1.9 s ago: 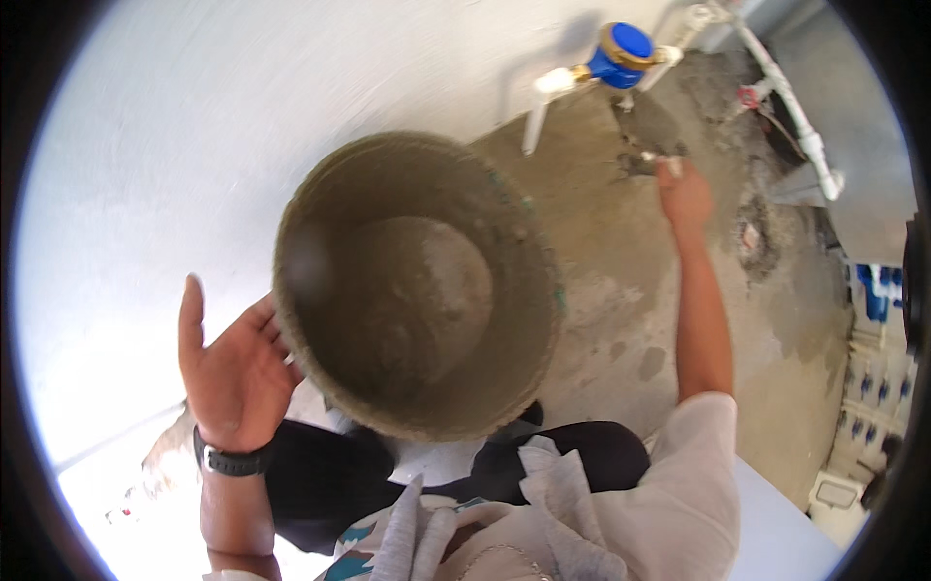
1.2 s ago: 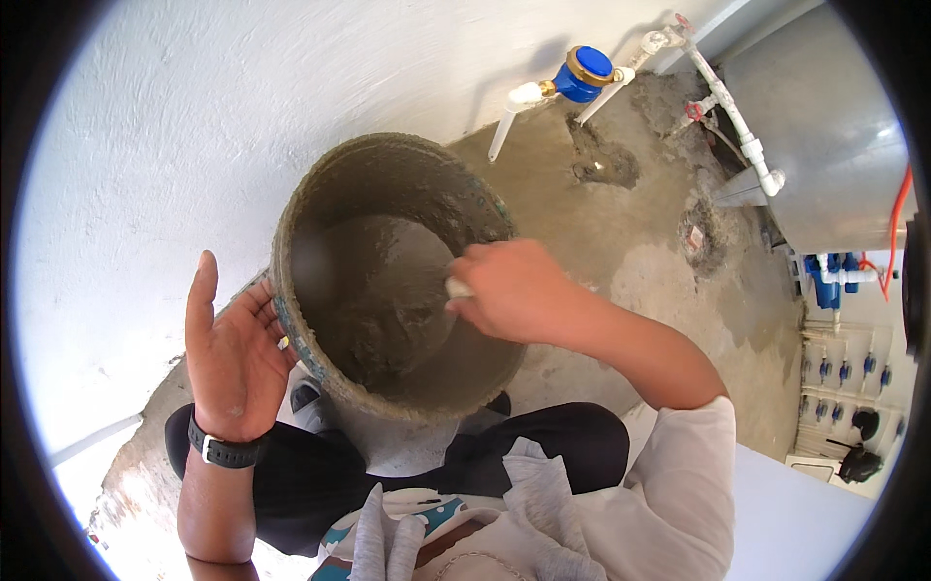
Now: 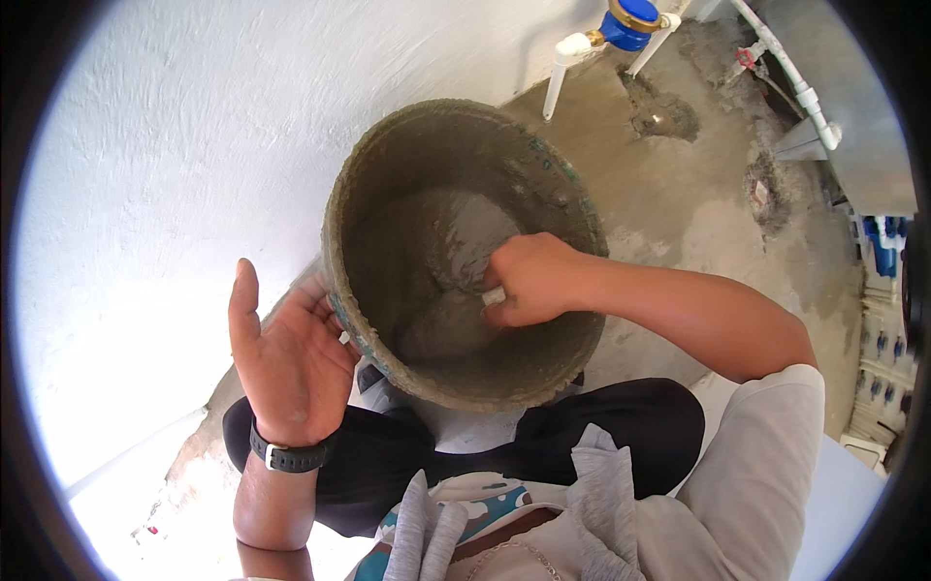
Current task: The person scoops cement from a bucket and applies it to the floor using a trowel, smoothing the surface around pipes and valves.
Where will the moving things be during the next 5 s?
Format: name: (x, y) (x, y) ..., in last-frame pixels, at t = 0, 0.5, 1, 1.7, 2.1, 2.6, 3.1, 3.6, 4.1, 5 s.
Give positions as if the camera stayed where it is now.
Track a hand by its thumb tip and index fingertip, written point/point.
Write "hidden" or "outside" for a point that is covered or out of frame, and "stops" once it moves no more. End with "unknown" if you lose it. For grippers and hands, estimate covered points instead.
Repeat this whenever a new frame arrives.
cement bucket: (464, 256) (478, 232) (453, 226) (443, 228) (437, 231) (432, 233) (446, 225) (454, 220) (467, 236) (464, 236)
trowel with white handle: (463, 312) (610, 187) (674, 113) (656, 76) (653, 78) (670, 78) (653, 83) (691, 138) (457, 260) (488, 278)
left hand: (230, 272)/(348, 266) (241, 244)/(350, 246) (222, 213)/(323, 218) (209, 201)/(317, 195) (206, 210)/(310, 200) (203, 214)/(304, 205) (207, 204)/(316, 196) (233, 205)/(324, 216) (263, 217)/(347, 224) (251, 232)/(339, 233)
right hand: (497, 314)/(498, 289) (659, 197)/(668, 194) (689, 119)/(699, 134) (656, 96)/(662, 92) (661, 96)/(662, 91) (681, 101)/(679, 96) (665, 98)/(667, 100) (700, 136)/(708, 160) (487, 306)/(487, 297) (533, 282)/(540, 260)

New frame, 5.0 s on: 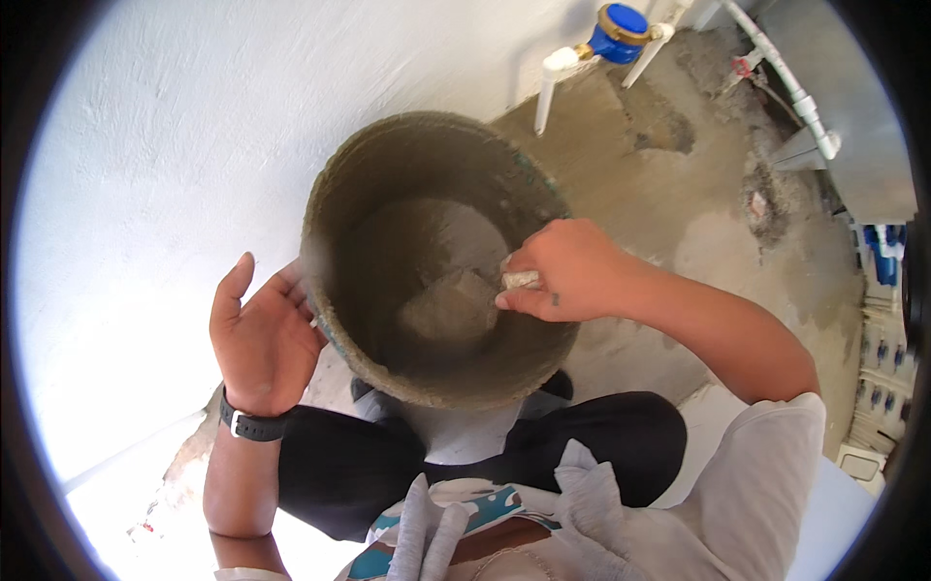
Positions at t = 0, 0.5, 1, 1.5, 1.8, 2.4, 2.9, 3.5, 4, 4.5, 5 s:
cement bucket: (441, 261) (451, 255) (438, 258) (429, 262) (432, 257) (430, 257) (432, 257) (430, 259) (429, 259) (430, 260) (420, 265)
trowel with white handle: (468, 299) (662, 159) (634, 115) (628, 106) (624, 120) (626, 98) (624, 107) (621, 108) (619, 104) (606, 111) (603, 105)
left hand: (238, 258)/(322, 259) (235, 256)/(319, 260) (216, 251)/(301, 253) (207, 253)/(295, 245) (207, 247)/(295, 241) (209, 246)/(296, 240) (211, 247)/(297, 243) (209, 251)/(296, 245) (206, 256)/(296, 242) (206, 252)/(294, 243) (201, 255)/(287, 245)
right hand: (512, 304)/(521, 281) (698, 182)/(707, 173) (640, 114)/(646, 130) (646, 106)/(643, 126) (633, 127)/(652, 136) (630, 97)/(643, 126) (632, 113)/(645, 120) (628, 112)/(645, 120) (628, 109)/(644, 122) (583, 85)/(584, 94) (560, 69)/(557, 80)

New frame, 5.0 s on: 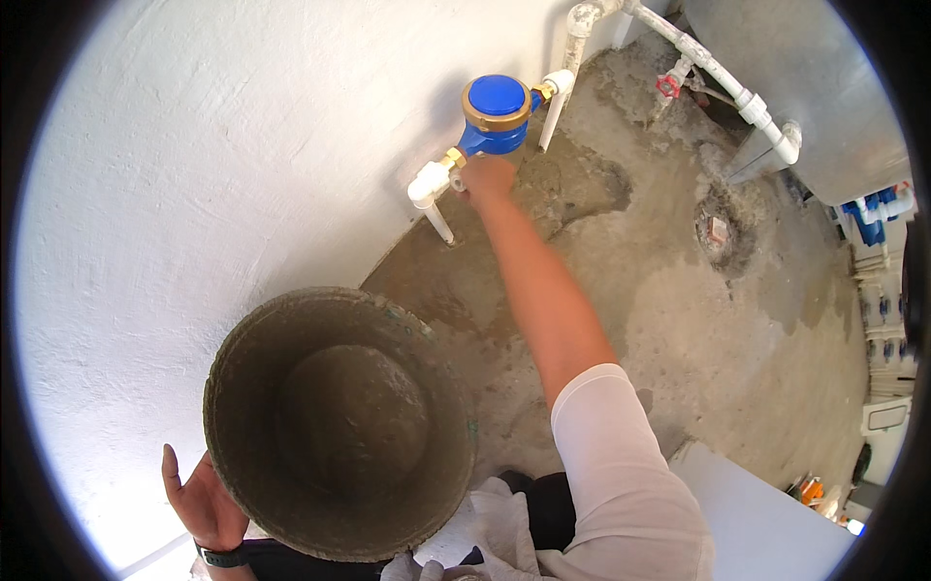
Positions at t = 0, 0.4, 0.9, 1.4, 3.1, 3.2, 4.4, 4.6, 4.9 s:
cement bucket: (340, 424) (338, 428) (339, 430) (348, 435) (365, 414) stops
trowel with white handle: (521, 180) (533, 181) (531, 187) (564, 242) (598, 218) (597, 214) (621, 203) (616, 207) (621, 200)
left hand: (164, 444)/(223, 430) (167, 450)/(226, 434) (167, 446)/(228, 437) (169, 415)/(264, 429) (179, 411)/(257, 425) (178, 412)/(255, 425) (172, 411)/(248, 427) stops
right hand: (466, 153)/(466, 165) (488, 165)/(491, 178) (510, 196)/(520, 208) (569, 250)/(588, 245) (609, 210)/(602, 225) (607, 207)/(599, 221) (634, 205)/(623, 214) (629, 206)/(619, 217) (634, 204)/(625, 211)

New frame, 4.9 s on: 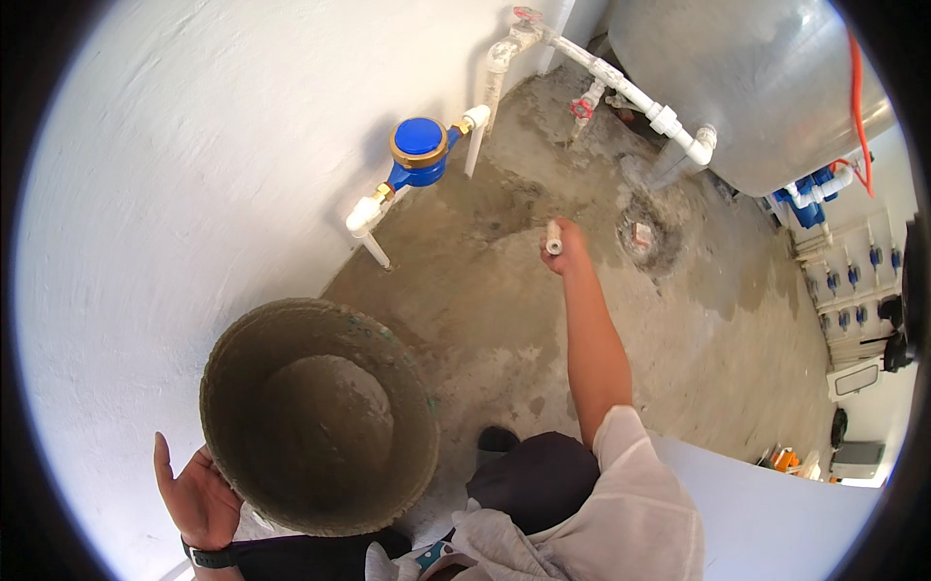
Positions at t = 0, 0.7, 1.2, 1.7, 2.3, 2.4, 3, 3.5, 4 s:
trowel with white handle: (544, 216) (527, 222) (527, 218) (525, 219) (538, 214) (567, 205) (596, 220) (598, 232) (553, 273)
left hand: (154, 431)/(222, 439) (151, 435)/(216, 440) (150, 436)/(210, 441) (149, 432)/(211, 440) (149, 430)/(213, 437) (148, 432)/(211, 437) (148, 430)/(211, 437) (145, 425)/(207, 426) (152, 423)/(216, 435)
right hand: (557, 219)/(548, 226) (539, 219)/(531, 229) (543, 216)/(536, 225) (543, 213)/(537, 223) (556, 207)/(552, 217) (575, 202)/(569, 212) (600, 220)/(595, 231) (608, 237)/(605, 249) (573, 273)/(571, 290)

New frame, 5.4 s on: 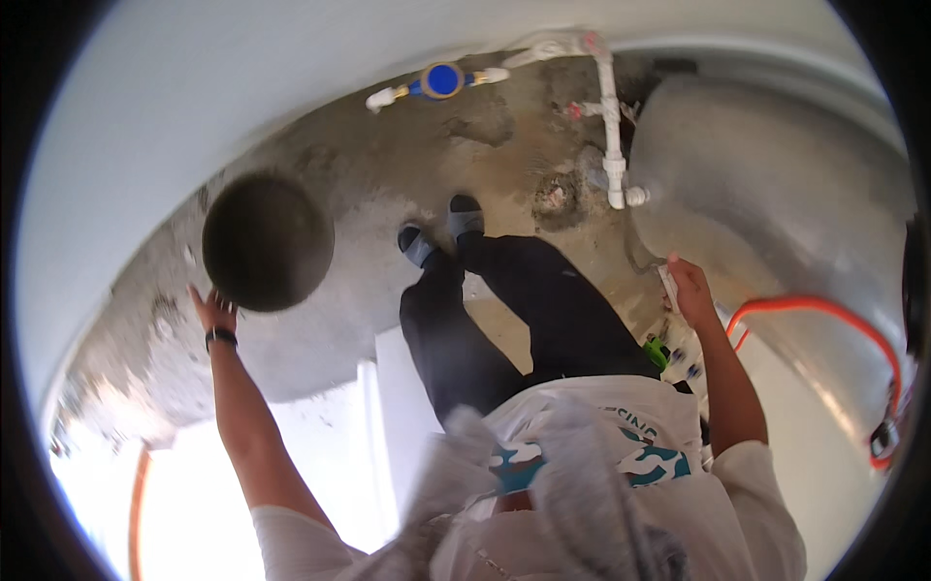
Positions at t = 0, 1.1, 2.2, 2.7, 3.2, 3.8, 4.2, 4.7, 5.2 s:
cement bucket: (268, 241) (354, 272) (387, 267) (392, 252) stops
trowel with white handle: (659, 270) (554, 192) (539, 167) (524, 130) (499, 138) (498, 126) (505, 132) (519, 134) (505, 138)
left hand: (187, 288)/(218, 282) (365, 363)/(369, 324) (387, 370)/(379, 329) (362, 352)/(375, 315) stops
right hand: (671, 258)/(663, 284) (559, 190)/(571, 195) (544, 186)/(549, 180) (529, 149)/(538, 142) (503, 140)/(501, 152) (509, 119)/(507, 133) (508, 130)/(505, 138) (519, 132)/(515, 139) (511, 134)/(507, 144)

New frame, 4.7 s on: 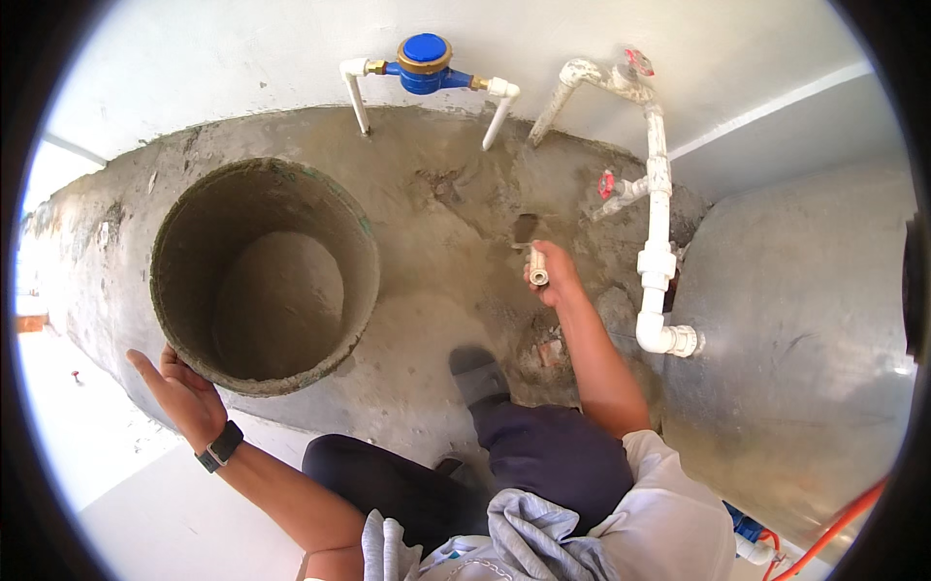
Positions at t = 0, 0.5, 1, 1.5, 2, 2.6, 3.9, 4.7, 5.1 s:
trowel with white handle: (528, 241) (508, 240) (499, 233) (487, 221) (489, 220) (506, 227) (515, 228) (573, 263) (541, 275)
right hand: (529, 237)/(521, 248) (517, 236)/(508, 250) (510, 234)/(503, 243) (500, 221)/(494, 230) (508, 216)/(500, 227) (522, 225)/(514, 234) (525, 239)/(521, 250) (569, 269)/(564, 279) (550, 284)/(548, 294)

